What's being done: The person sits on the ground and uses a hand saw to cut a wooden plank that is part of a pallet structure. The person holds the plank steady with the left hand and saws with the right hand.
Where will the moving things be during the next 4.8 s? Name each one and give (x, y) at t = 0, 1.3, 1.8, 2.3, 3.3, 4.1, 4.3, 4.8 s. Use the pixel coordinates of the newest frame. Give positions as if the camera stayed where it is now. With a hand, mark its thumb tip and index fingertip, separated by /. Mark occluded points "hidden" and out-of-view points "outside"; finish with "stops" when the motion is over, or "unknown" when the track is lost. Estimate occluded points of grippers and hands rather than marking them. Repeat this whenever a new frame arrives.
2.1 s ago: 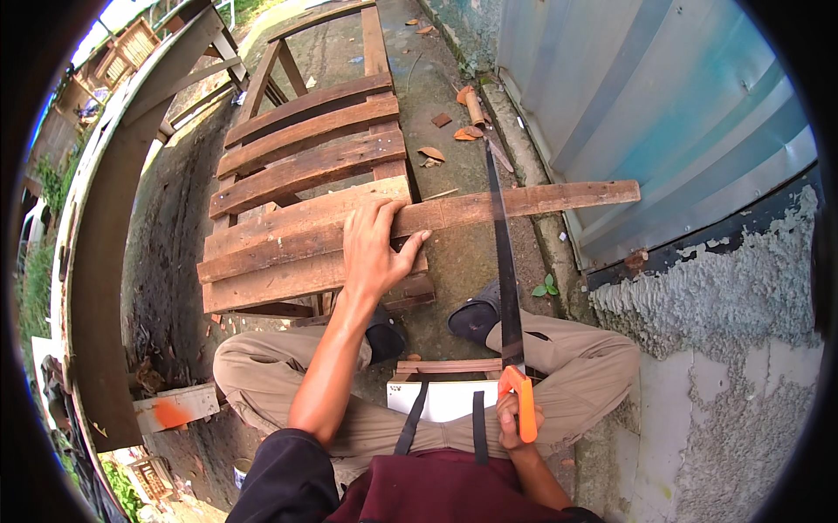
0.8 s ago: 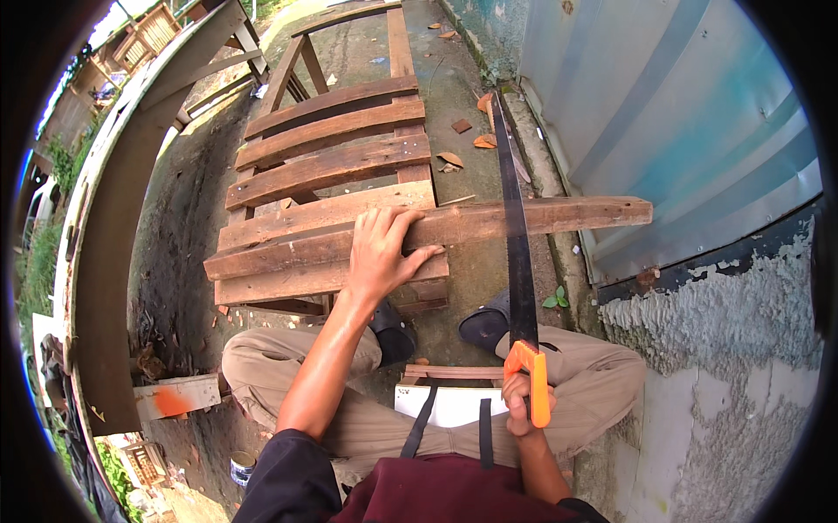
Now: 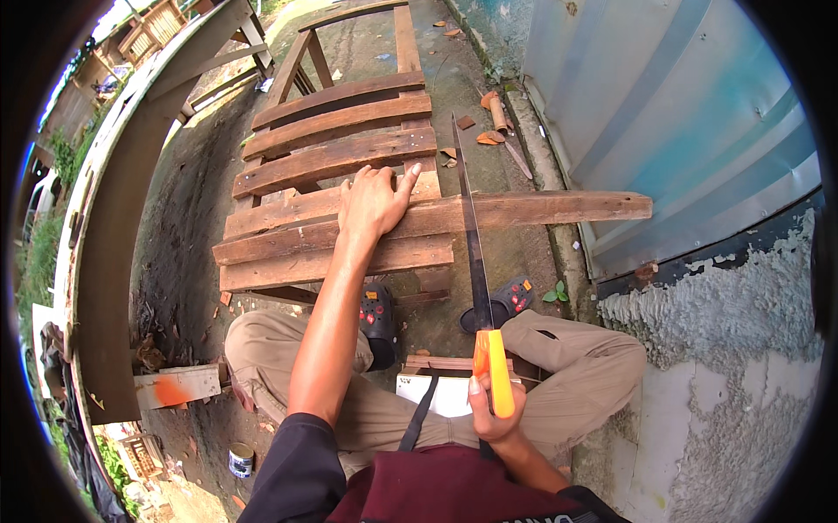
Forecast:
hand saw with orange handle: (479, 277) (492, 311) (475, 305) (460, 199) (461, 175) (481, 303) (480, 270) (479, 307)
right hand: (469, 384)/(474, 391) (496, 423)/(498, 427) (465, 424)/(482, 417) (438, 285)/(448, 282) (464, 261)/(476, 273) (467, 401)/(479, 400) (471, 360)/(481, 359) (477, 397)/(484, 390)

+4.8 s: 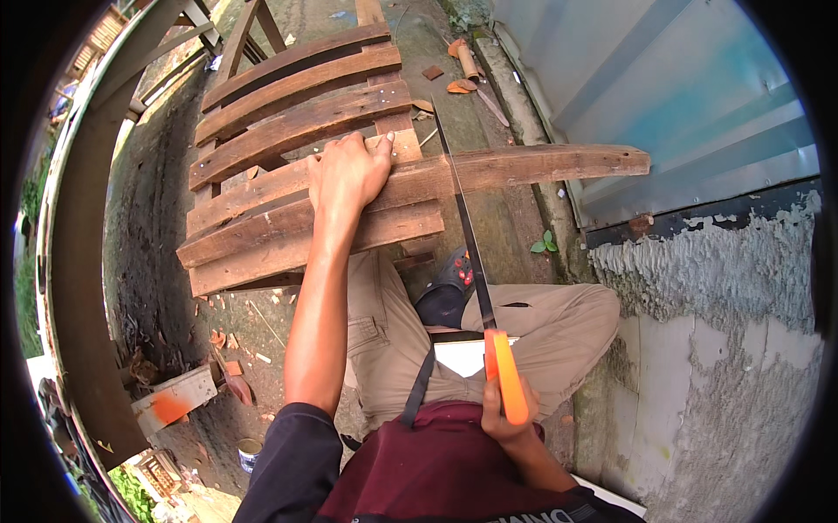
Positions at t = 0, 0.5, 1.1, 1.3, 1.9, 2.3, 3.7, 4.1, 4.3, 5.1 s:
hand saw with orange handle: (478, 272) (488, 288) (480, 278) (447, 128) (487, 293) (474, 244) (458, 154) (484, 289) (450, 141) (487, 282)
right hand: (486, 370)/(492, 361) (492, 391)/(499, 371) (487, 374)/(492, 370) (457, 220)/(462, 227) (494, 391)/(496, 373) (482, 341)/(481, 340) (470, 256)/(471, 267) (491, 393)/(490, 387) (470, 247)/(474, 266) (491, 380)/(490, 381)

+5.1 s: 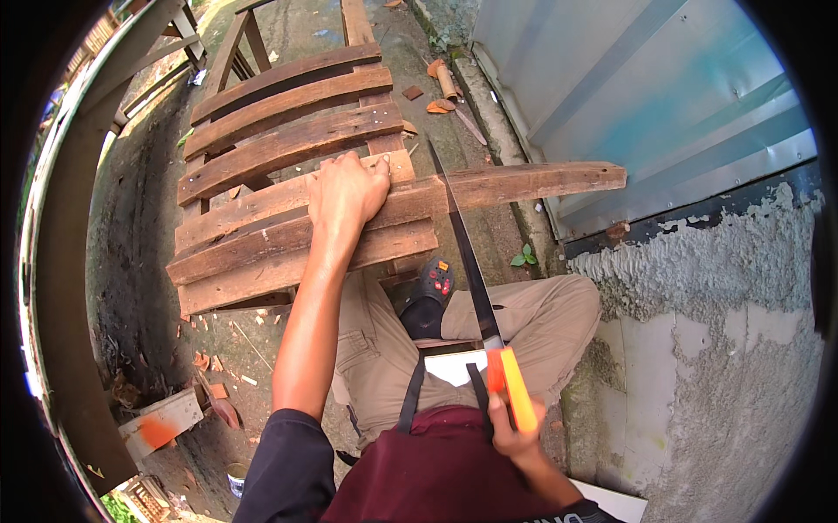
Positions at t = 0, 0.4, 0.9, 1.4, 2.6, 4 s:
hand saw with orange handle: (479, 294) (447, 176) (445, 160) (443, 150) (461, 247) (468, 234)
right hand: (489, 386)/(488, 388) (459, 277)/(462, 292) (455, 257)/(459, 275) (453, 246)/(454, 264) (469, 326)/(470, 333) (473, 324)/(473, 336)

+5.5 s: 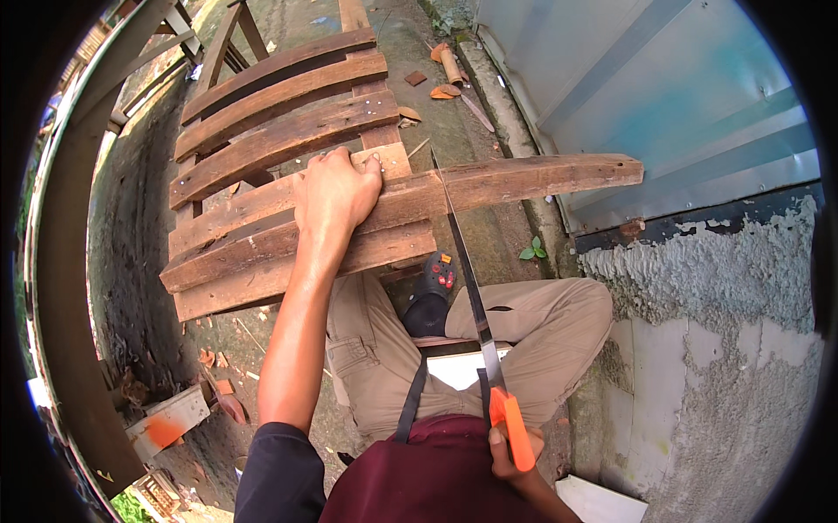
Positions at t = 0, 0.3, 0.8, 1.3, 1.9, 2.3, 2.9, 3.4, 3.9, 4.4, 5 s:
hand saw with orange handle: (479, 318) (450, 158) (448, 157) (454, 168) (456, 198) (464, 255) (450, 170) (462, 191) (469, 224) (479, 257) (457, 189)
left hand: (372, 156)/(345, 161) (378, 150)/(349, 156) (379, 151)/(350, 152) (376, 149)/(349, 156) (377, 148)/(347, 147) (376, 153)/(349, 158) (382, 133)/(350, 149) (384, 142)/(355, 156) (384, 149)/(354, 159) (382, 148)/(351, 157) (380, 139)/(351, 150)
right hand: (491, 419)/(491, 414) (453, 276)/(458, 288) (455, 265)/(458, 280) (458, 281)/(460, 291) (457, 290)/(460, 304) (471, 345)/(471, 351) (454, 263)/(457, 282) (482, 289)/(481, 310) (485, 324)/(484, 335) (494, 353)/(490, 357) (475, 289)/(478, 306)

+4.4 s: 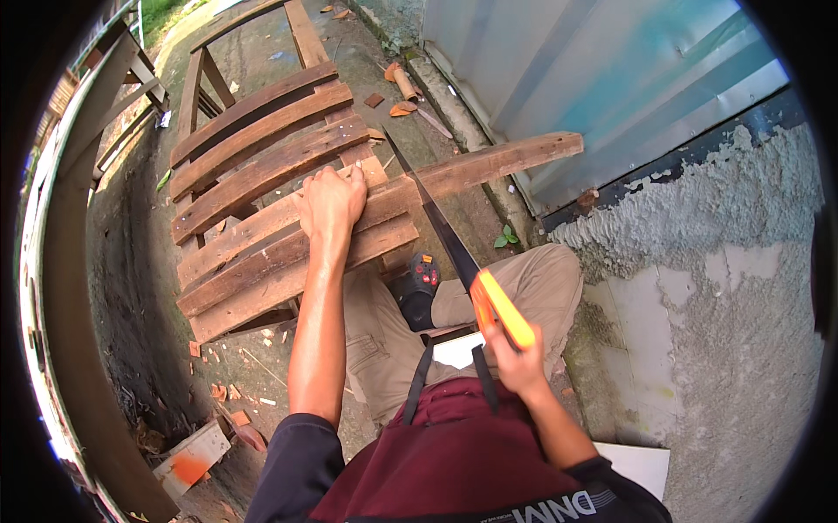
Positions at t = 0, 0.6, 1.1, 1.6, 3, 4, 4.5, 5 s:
hand saw with orange handle: (453, 242) (424, 191) (428, 198) (451, 241) (430, 192) (459, 264) (442, 225) (426, 197)
right hand: (482, 319)/(480, 324) (455, 268)/(460, 282) (458, 276)/(461, 289) (480, 315)/(482, 329) (435, 265)/(439, 272) (492, 348)/(491, 354) (473, 312)/(473, 321) (453, 279)/(458, 293)

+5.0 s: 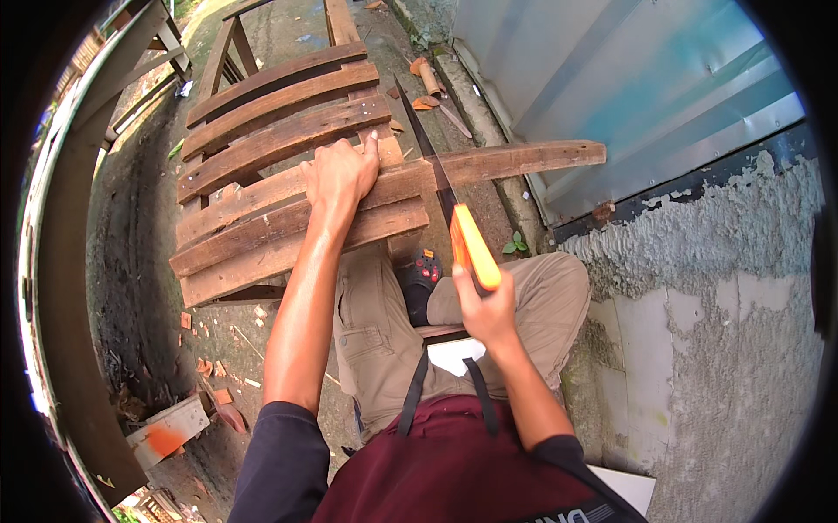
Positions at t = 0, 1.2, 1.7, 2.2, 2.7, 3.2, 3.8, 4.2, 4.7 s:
hand saw with orange handle: (443, 186) (461, 238) (442, 211) (435, 180) (438, 167) (464, 282) (433, 188) (437, 182) (432, 143)
left hand: (373, 136)/(345, 154) (376, 137)/(347, 158) (373, 133)/(344, 152) (371, 138)/(342, 150) (375, 139)/(345, 153) (370, 139)/(343, 154) (367, 136)/(341, 153) (402, 166)/(376, 156) (411, 188)/(379, 159)
right hand: (462, 275)/(464, 291) (480, 330)/(481, 340) (459, 298)/(462, 307) (444, 265)/(449, 276) (452, 257)/(456, 271) (486, 370)/(484, 365) (439, 259)/(443, 269) (444, 256)/(447, 267) (450, 216)/(456, 236)

